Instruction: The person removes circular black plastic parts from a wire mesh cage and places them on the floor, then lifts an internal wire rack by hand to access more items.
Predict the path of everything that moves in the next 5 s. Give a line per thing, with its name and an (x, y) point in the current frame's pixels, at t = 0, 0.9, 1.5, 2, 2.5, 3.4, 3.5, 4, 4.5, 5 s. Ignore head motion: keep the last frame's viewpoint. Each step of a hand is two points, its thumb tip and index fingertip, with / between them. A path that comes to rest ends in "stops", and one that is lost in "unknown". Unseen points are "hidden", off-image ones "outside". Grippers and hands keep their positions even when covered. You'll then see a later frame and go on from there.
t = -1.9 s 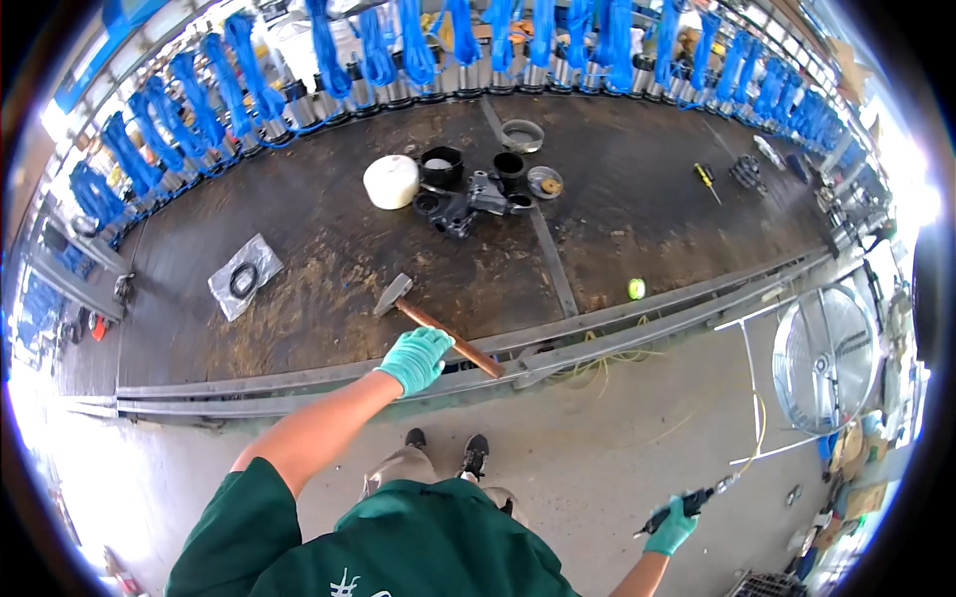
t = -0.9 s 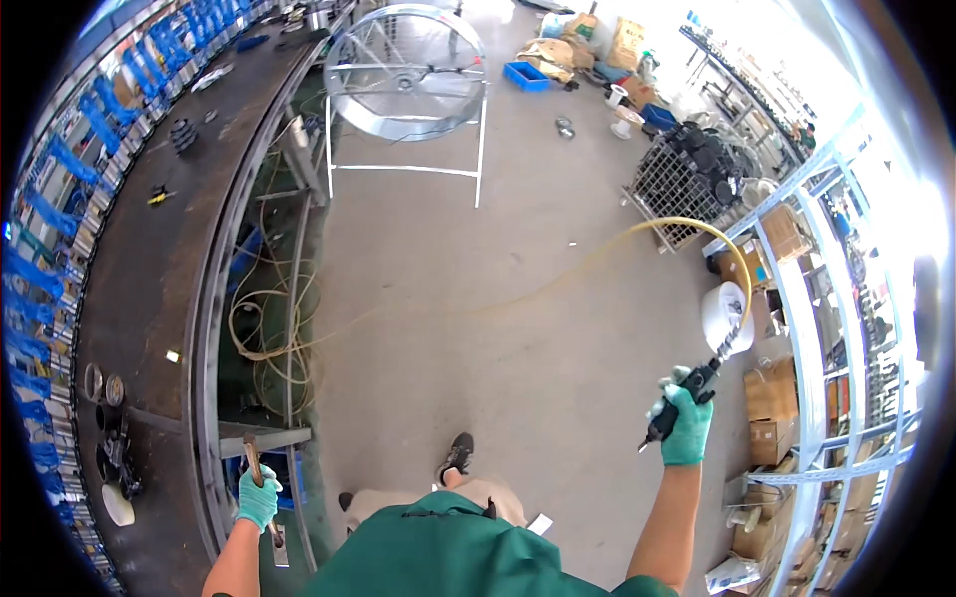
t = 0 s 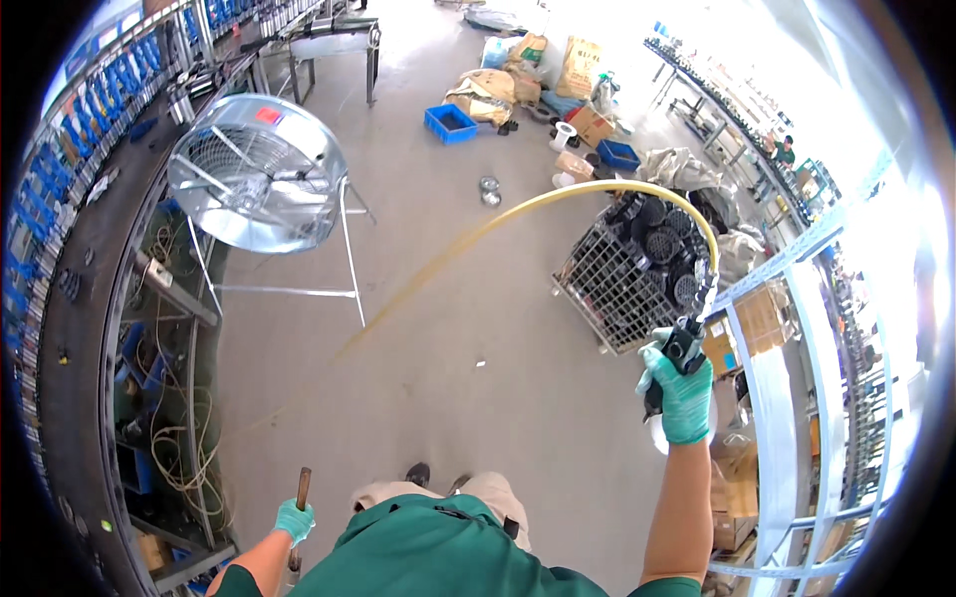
pneumatic screwdriver with hose: (674, 361) (567, 101) (524, 96) (500, 95) (521, 154) (507, 213) (507, 212) (499, 214) (518, 194) (518, 194)
wooden-handled hammer: (299, 522) (445, 363) (523, 190) (555, 140) (561, 163) (531, 225) stops
left hand: (310, 505)/(312, 513) (450, 352)/(449, 362) (519, 190)/(518, 193) (543, 144)/(536, 146) (553, 172)/(550, 172) (532, 218)/(530, 219) (531, 214)/(527, 215) (585, 175)/(583, 175) (652, 203)/(660, 204) (654, 205)/(661, 206)
right hand: (651, 354)/(657, 335) (570, 88)/(566, 81) (536, 57)/(530, 55) (513, 96)/(509, 98) (524, 156)/(523, 157) (515, 214)/(507, 214) (512, 213)/(504, 212) (498, 219)/(494, 219) (540, 206)/(537, 212) (535, 195)/(531, 202)

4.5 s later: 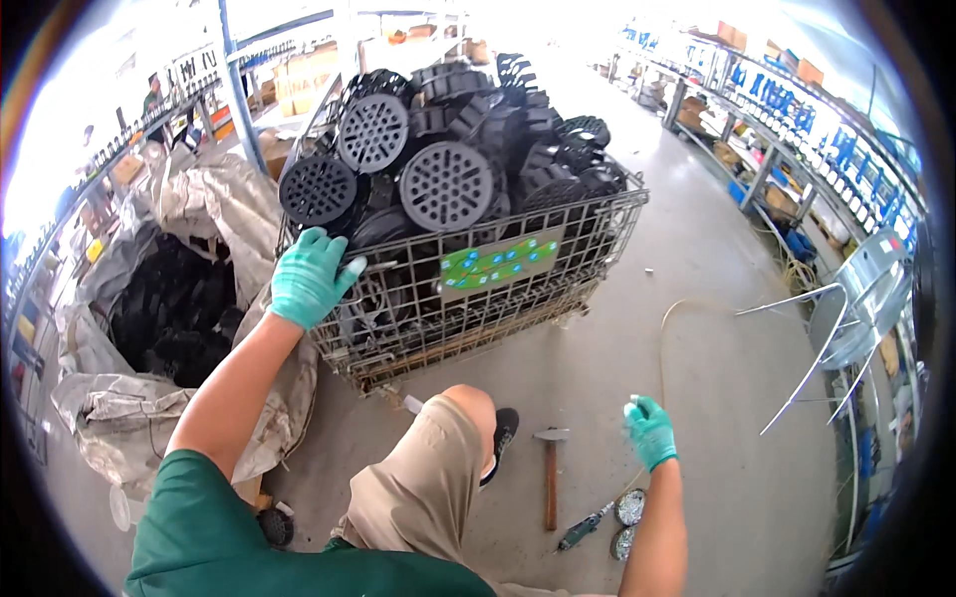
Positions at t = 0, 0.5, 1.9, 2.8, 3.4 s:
left hand: (357, 265)/(339, 246) (348, 263)/(326, 253) (330, 245)/(309, 237) (343, 240)/(318, 248) (361, 219)/(354, 211)
right hand: (626, 410)/(629, 399) (618, 455)/(621, 447) (637, 464)/(641, 452) (634, 488)/(637, 481) (667, 497)/(672, 491)

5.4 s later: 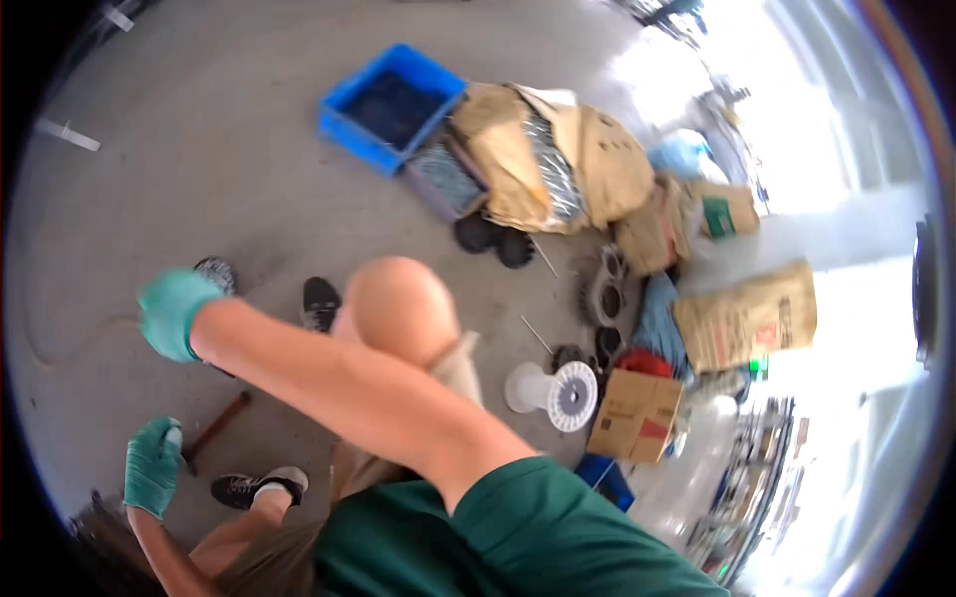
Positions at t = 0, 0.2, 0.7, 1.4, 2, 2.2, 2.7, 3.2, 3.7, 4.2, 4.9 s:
white plastic spool: (553, 393) (547, 394) (539, 395) (544, 397) (474, 148) (305, 137) (237, 317) (223, 338) (196, 363) stops
round tray of screws: (214, 276) (214, 276) (214, 276) (214, 276) (214, 276) (214, 276) (214, 276) (214, 276) (214, 276) (230, 278) (258, 237)
left hand: (178, 436)/(175, 430) (169, 420)/(167, 413) (155, 404)/(155, 398) (180, 426)/(172, 415) (169, 440)/(167, 431) (159, 442)/(155, 436) (142, 452)/(139, 445) (146, 464)/(137, 451) (151, 459)/(143, 446) (165, 473)/(150, 457) (163, 468)/(148, 449)
right hand: (190, 346)/(189, 344) (429, 145)/(399, 116) (548, 404)/(575, 388) (566, 391)/(558, 392) (575, 141)/(544, 129) (416, 78)/(394, 84) (265, 274)/(265, 272) (254, 308)/(253, 301) (224, 327)/(224, 328) (248, 260)/(258, 256) (229, 266)/(232, 255)

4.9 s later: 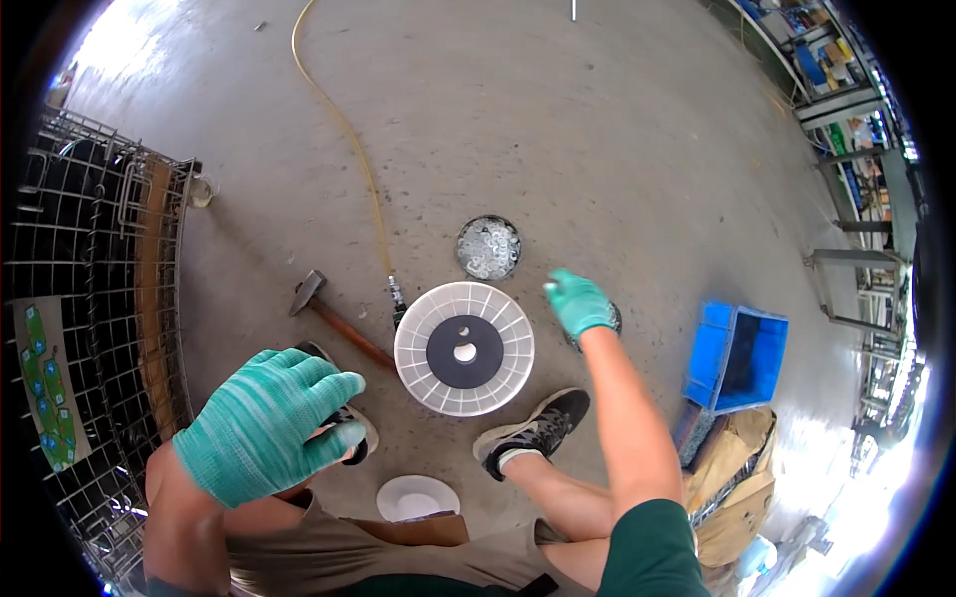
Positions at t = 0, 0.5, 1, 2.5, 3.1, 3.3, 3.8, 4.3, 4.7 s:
round tray of silver washers: (488, 248) (543, 254) (541, 291) stops
black perforated plastic part: hidden hidden hidden hidden (295, 484) (248, 489) stops
left hand: (353, 435)/(354, 390) (367, 439)/(361, 390) (409, 407)/(393, 383) unknown
right hand: (557, 290)/(563, 282) (547, 290)/(555, 284) (573, 328)/(585, 306) (629, 321)/(623, 291) (655, 313)/(650, 295) (622, 284)/(617, 267) (607, 299)/(602, 277) (615, 293)/(608, 277) (636, 317)/(630, 305)

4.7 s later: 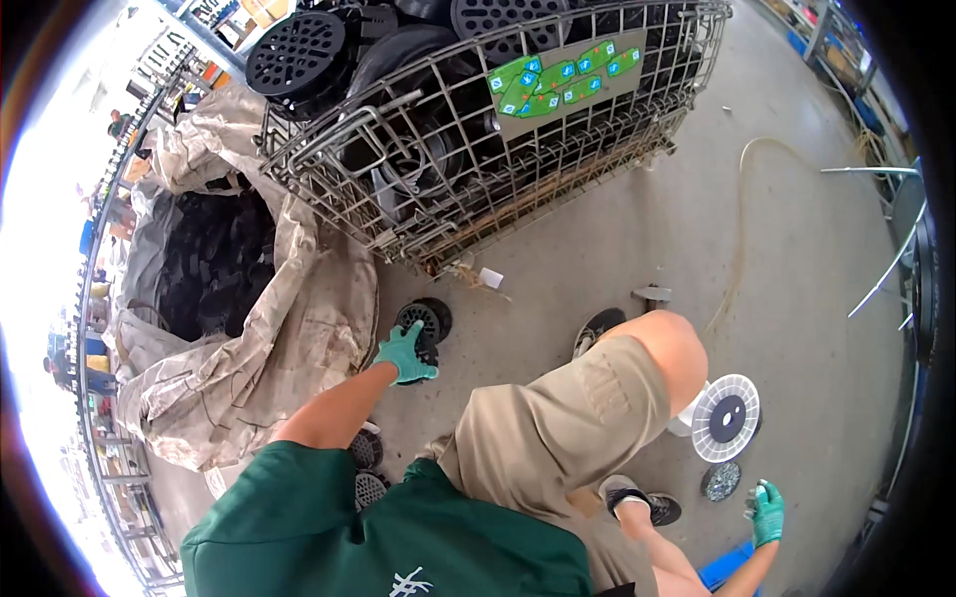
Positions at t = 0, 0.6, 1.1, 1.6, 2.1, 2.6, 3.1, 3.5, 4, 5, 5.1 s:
black perforated plastic part: (299, 57) (299, 57) (326, 60) (291, 183) (405, 365) (411, 412) (404, 383) stops
left hand: (438, 373)/(418, 319) (312, 71)/outside (326, 98)/(340, 12) (311, 270)/(258, 79) (413, 379)/(409, 326) (423, 421)/(410, 373) (492, 13)/outside outside outside unknown
right hand: (760, 485)/(760, 479) (766, 452)/(766, 445) (766, 458)/(767, 449) (770, 463)/(770, 454) (761, 481)/(761, 474) (753, 481)/(753, 475) (755, 462)/(757, 454) (755, 473)/(759, 465) (751, 475)/(753, 469) (761, 466)/(764, 457) (764, 467)/(766, 457)

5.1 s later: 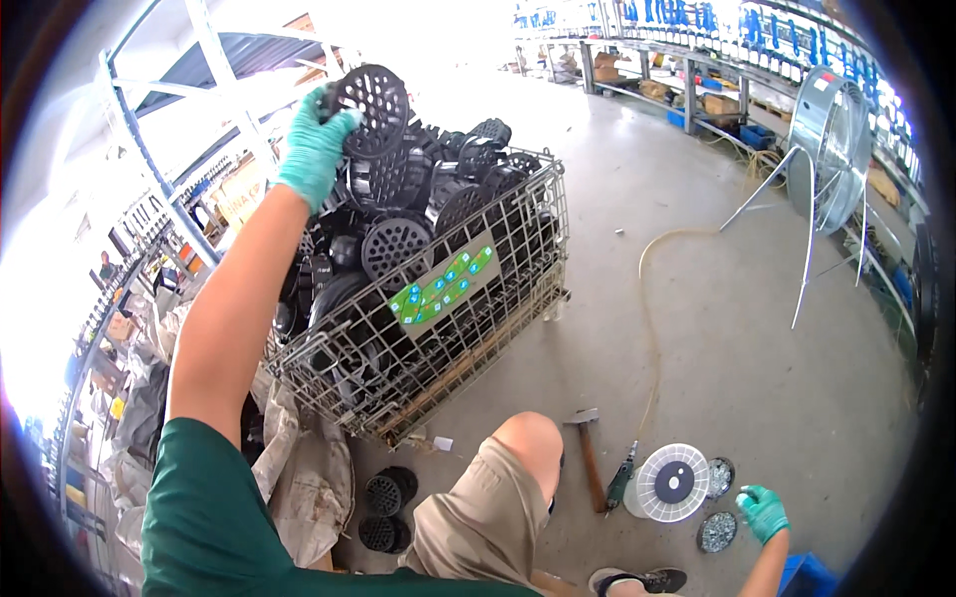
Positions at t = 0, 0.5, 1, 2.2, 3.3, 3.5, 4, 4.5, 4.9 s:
black perforated plastic part: (367, 112) (429, 404) (428, 470) (445, 453) stops
black perforated plastic part: (385, 176) (448, 452) (422, 484) stops
black perforated plastic part: hidden hidden hidden (435, 181) (396, 496) (399, 495) (412, 537) stops
left hand: (359, 115)/(343, 91) (419, 416)/(409, 365) (419, 474)/(420, 456) (434, 161)/(427, 152) (391, 502)/(387, 484) (388, 514)/(383, 497) (387, 256)/(385, 231) (419, 247)/(417, 219) (421, 245)/(416, 225)
right hand: (739, 498)/(740, 490) (747, 509)/(745, 504) (742, 520)/(740, 517) (730, 496)/(734, 488) (734, 521)/(732, 518) (730, 514)/(729, 511) (728, 506)/(729, 502) stops

